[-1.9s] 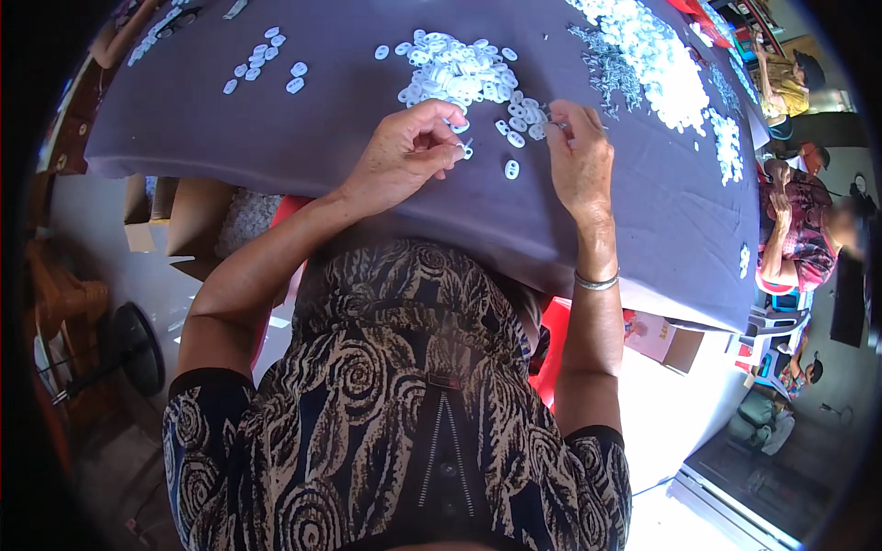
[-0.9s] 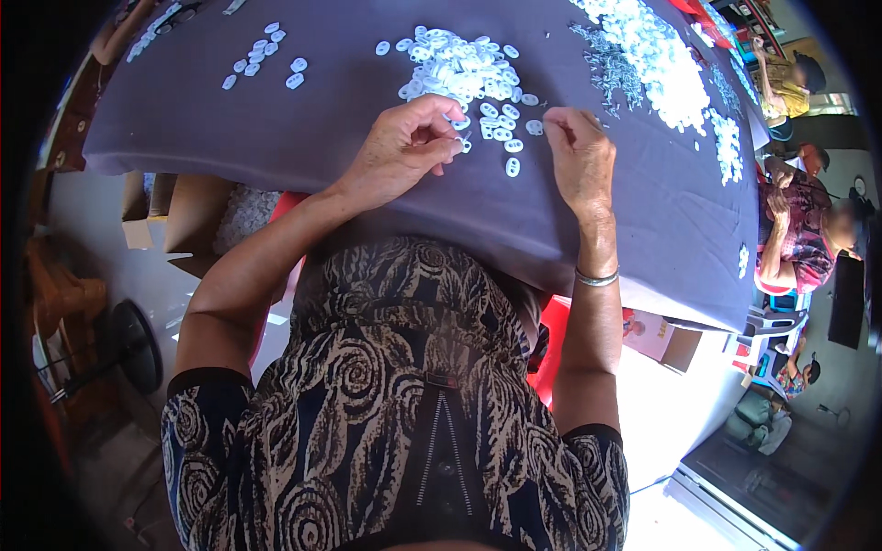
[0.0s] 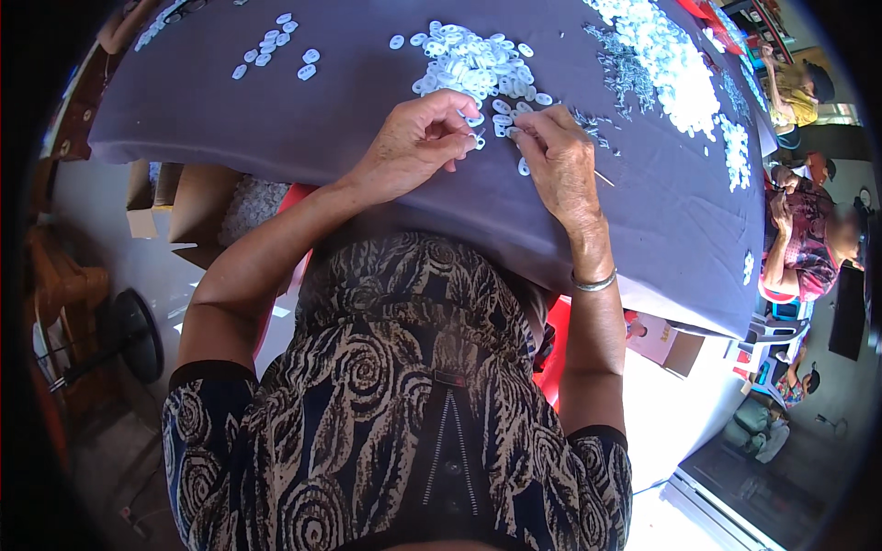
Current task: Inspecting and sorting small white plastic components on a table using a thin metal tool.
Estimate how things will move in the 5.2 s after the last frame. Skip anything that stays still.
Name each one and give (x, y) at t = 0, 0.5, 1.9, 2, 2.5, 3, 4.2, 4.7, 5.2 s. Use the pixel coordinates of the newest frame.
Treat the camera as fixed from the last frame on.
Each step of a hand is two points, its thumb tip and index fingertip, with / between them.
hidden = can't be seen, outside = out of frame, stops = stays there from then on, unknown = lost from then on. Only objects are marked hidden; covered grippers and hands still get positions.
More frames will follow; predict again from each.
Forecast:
white oval two-hole piece: hidden hidden hidden hidden hidden (499, 131) (487, 134) stops
right hand: (524, 134)/(525, 123) (519, 137)/(526, 126) (510, 145)/(502, 130) (509, 148)/(500, 132) (499, 148)/(497, 134) (509, 131)/(503, 121) (501, 135)/(498, 124) (493, 141)/(491, 129) (472, 152)/(481, 123)

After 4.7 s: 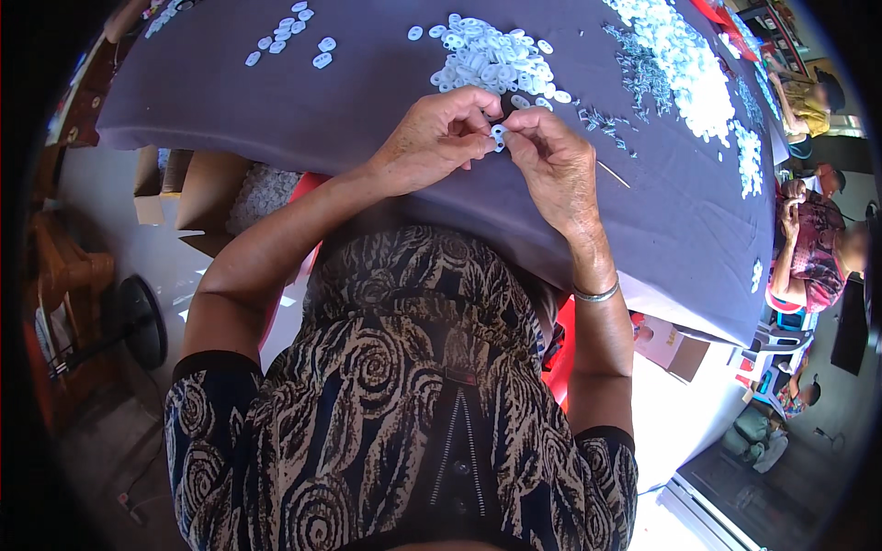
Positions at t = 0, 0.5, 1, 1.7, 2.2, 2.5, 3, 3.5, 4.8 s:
white oval plastic base: (498, 145) (499, 133) (502, 134) (498, 139) (501, 144) (503, 148) hidden hidden (519, 121)
white oval plastic cover: hidden hidden hidden (488, 116) (482, 124) (478, 129) (494, 159) hidden hidden
white oval two-hole piece: (499, 132) (498, 128) (501, 128) (499, 137) (502, 142) (504, 145) hidden hidden (516, 120)
left hand: (489, 144)/(502, 116) (492, 137)/(499, 117) (495, 133)/(500, 118) (496, 132)/(504, 119) (495, 145)/(515, 124) (489, 111)/(515, 110) (532, 158)/(546, 156) (512, 116)/(523, 139) (484, 91)/(518, 104)
right hand: (511, 137)/(509, 125) (489, 146)/(500, 118) (493, 143)/(501, 115) (488, 151)/(502, 120) (479, 159)/(503, 147) (480, 156)/(504, 140) (476, 179)/(484, 163) (476, 158)/(481, 134) (499, 128)/(516, 124)

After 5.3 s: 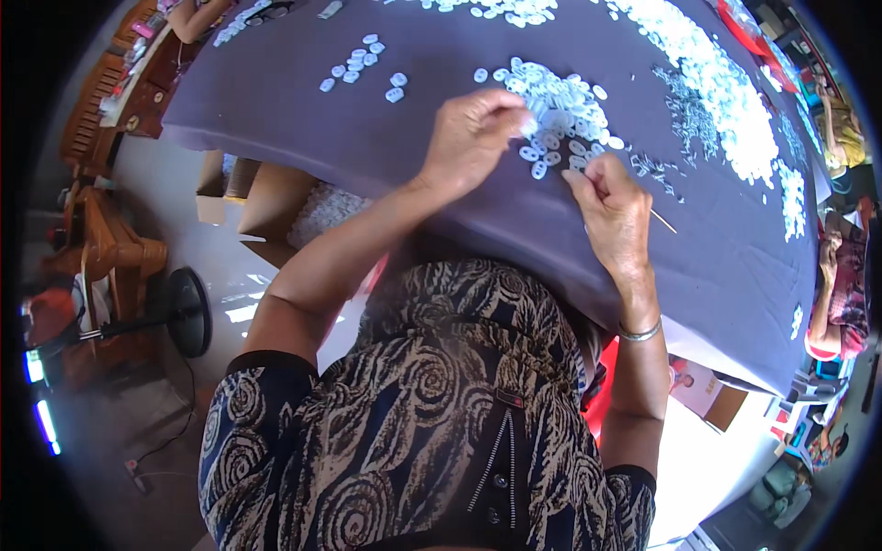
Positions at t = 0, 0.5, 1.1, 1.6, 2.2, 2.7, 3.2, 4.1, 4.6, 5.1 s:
white oval plastic base: (528, 125) (467, 94) (398, 67) stops
white oval plastic base: hidden hidden hidden (516, 124) (551, 157) (561, 170) (557, 169) (533, 155) (538, 161) (551, 159)
white oval plastic cover: hidden hidden hidden hidden (525, 153) hidden hidden hidden (531, 139) (538, 138)
small metal pin: hidden hidden hidden hidden hidden hidden hidden (693, 168) (638, 158) (560, 150)
left hand: (524, 119)/(526, 113) (453, 69)/(449, 59) (494, 113)/(499, 98) (512, 126)/(519, 110) (544, 164)/(557, 146) (548, 169)/(562, 143) (548, 170)/(562, 145) (531, 157)/(541, 131) (538, 162)/(545, 137) (543, 160)/(549, 137)
right hand: (573, 173)/(595, 183) (621, 160)/(635, 173) (582, 220)/(597, 214) (578, 171)/(589, 166) (572, 173)/(575, 168) (573, 175)/(574, 164) (568, 174)/(565, 174) (698, 172)/(700, 168) (681, 167)/(686, 167) (571, 154)/(566, 150)

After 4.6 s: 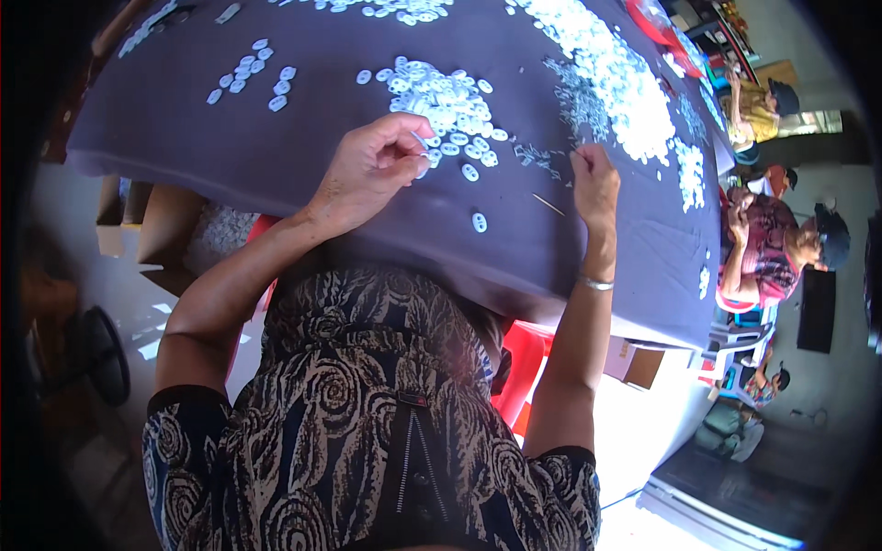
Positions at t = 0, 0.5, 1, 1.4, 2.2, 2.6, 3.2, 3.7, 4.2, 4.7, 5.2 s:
white oval plastic base: (425, 160) (438, 157) (440, 159) (442, 160) (436, 164) (431, 159) (436, 157) (443, 165) stops
white oval two-hole piece: (480, 222) (480, 222) (480, 222) (480, 222) (480, 222) (480, 222) (476, 218) (450, 146) (440, 149) (442, 151) (437, 156)
small metal pin: (529, 149) (447, 147) (436, 146) (436, 149) (436, 154) hidden hidden hidden hidden hidden hidden
right hand: (575, 155)/(580, 154) (459, 150)/(454, 146) (447, 146)/(442, 144) (444, 147)/(442, 145) (442, 148)/(444, 148) (495, 144)/(491, 141) (481, 219)/(492, 216) (467, 140)/(461, 137) (455, 141)/(454, 137) stops

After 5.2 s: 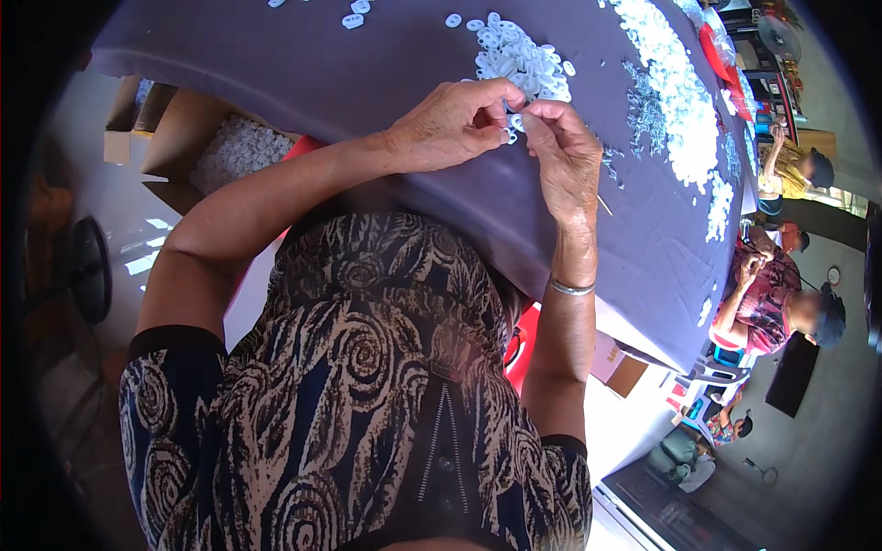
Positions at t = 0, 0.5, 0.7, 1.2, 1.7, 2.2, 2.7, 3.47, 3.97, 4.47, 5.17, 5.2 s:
white oval plastic base: (511, 136) (514, 130) (518, 131) (522, 132) hidden hidden hidden (513, 90) outside outside stops
white oval plastic base: hidden hidden hidden hidden hidden hidden hidden hidden hidden (478, 72) (557, 124) (557, 126)
left hand: (502, 133)/(517, 107) (503, 133)/(519, 112) (507, 136)/(521, 118) (519, 133)/(529, 112) (513, 129)/(532, 117) (551, 155)/(561, 152) (536, 124)/(540, 143) (506, 90)/(505, 86) outside (471, 76)/(476, 59) (545, 129)/(560, 103) (547, 131)/(565, 104)
right hand: (528, 117)/(525, 111) (510, 136)/(515, 118) (504, 147)/(516, 119) (502, 141)/(521, 118) (488, 139)/(513, 138) (495, 148)/(492, 137) (481, 152)/(483, 136) (520, 128)/(530, 122) (629, 155)/(629, 153) (585, 127)/(591, 126) (567, 125)/(575, 116) (566, 125)/(574, 116)

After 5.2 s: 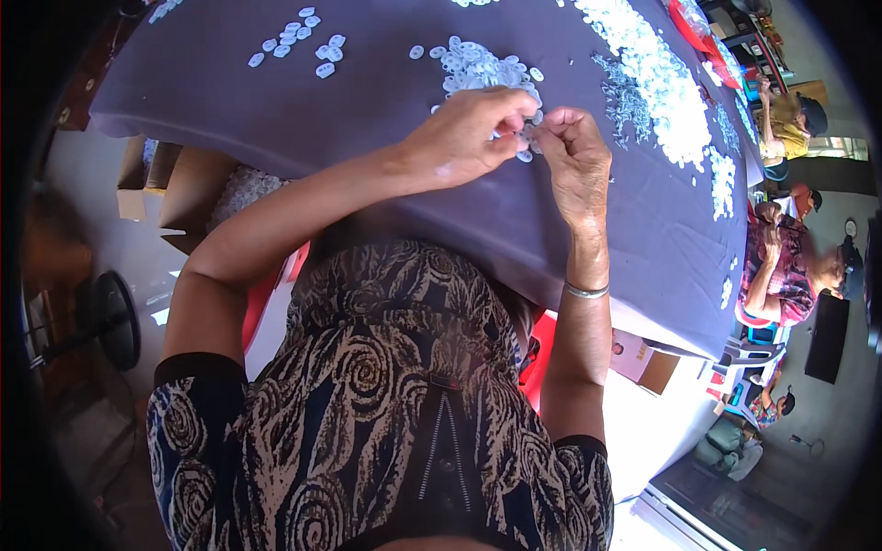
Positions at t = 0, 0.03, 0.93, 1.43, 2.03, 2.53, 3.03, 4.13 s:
white oval plastic base: (528, 131) (529, 132) (520, 122) (515, 115) (515, 117) (508, 110) hidden hidden
left hand: (517, 138)/(526, 110) (520, 139)/(532, 110) (508, 132)/(522, 111) (505, 130)/(520, 104) (508, 132)/(519, 105) (502, 120)/(510, 103) (502, 145)/(517, 141) (502, 133)/(519, 117)
right hand: (541, 130)/(546, 120) (540, 130)/(546, 119) (526, 134)/(535, 114) (520, 135)/(531, 119) (521, 126)/(515, 138) (569, 135)/(571, 143) (557, 142)/(561, 136) (537, 138)/(537, 122)

